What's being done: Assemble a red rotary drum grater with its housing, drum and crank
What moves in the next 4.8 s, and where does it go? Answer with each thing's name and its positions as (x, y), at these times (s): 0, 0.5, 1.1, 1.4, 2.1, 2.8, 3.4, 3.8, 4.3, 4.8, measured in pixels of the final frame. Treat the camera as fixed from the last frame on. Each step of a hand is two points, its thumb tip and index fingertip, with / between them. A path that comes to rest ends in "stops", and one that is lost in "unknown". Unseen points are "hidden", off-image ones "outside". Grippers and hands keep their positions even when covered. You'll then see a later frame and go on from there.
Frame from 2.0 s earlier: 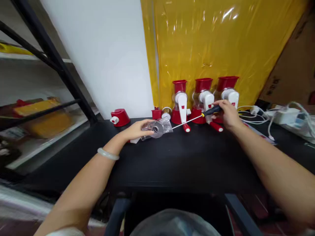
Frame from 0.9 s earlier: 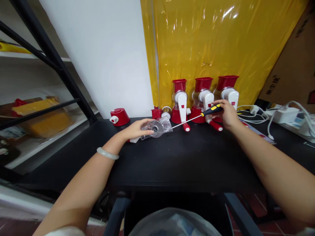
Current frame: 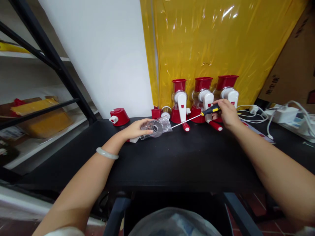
left hand: (153, 132)/(155, 121) (153, 132)/(156, 121) (153, 128)/(156, 123) (152, 125)/(156, 123) (150, 123)/(155, 117) (153, 126)/(156, 117) stops

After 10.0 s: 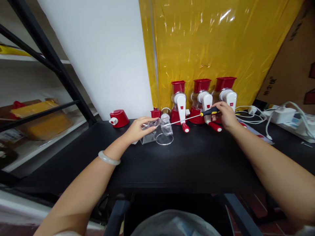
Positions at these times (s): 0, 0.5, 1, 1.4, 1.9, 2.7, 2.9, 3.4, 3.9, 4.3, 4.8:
left hand: (155, 128)/(158, 120) (155, 128)/(158, 120) (155, 129)/(154, 118) (155, 128)/(152, 126) stops

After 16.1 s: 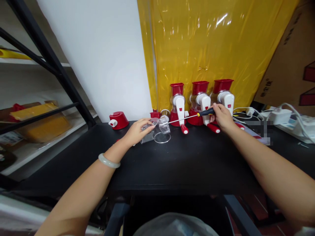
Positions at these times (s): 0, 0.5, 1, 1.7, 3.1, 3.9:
black and yellow screwdriver: (196, 115) (196, 114) (196, 114) (197, 116) (197, 115) (204, 104)
left hand: (154, 127)/(153, 127) (154, 127)/(152, 127) (154, 127)/(153, 127) (154, 127)/(152, 127) (154, 127)/(152, 127) (151, 124)/(146, 122)
right hand: (212, 103)/(210, 109) (213, 103)/(211, 107) (212, 104)/(211, 106) (214, 103)/(213, 111) (213, 101)/(212, 109) (227, 97)/(226, 99)

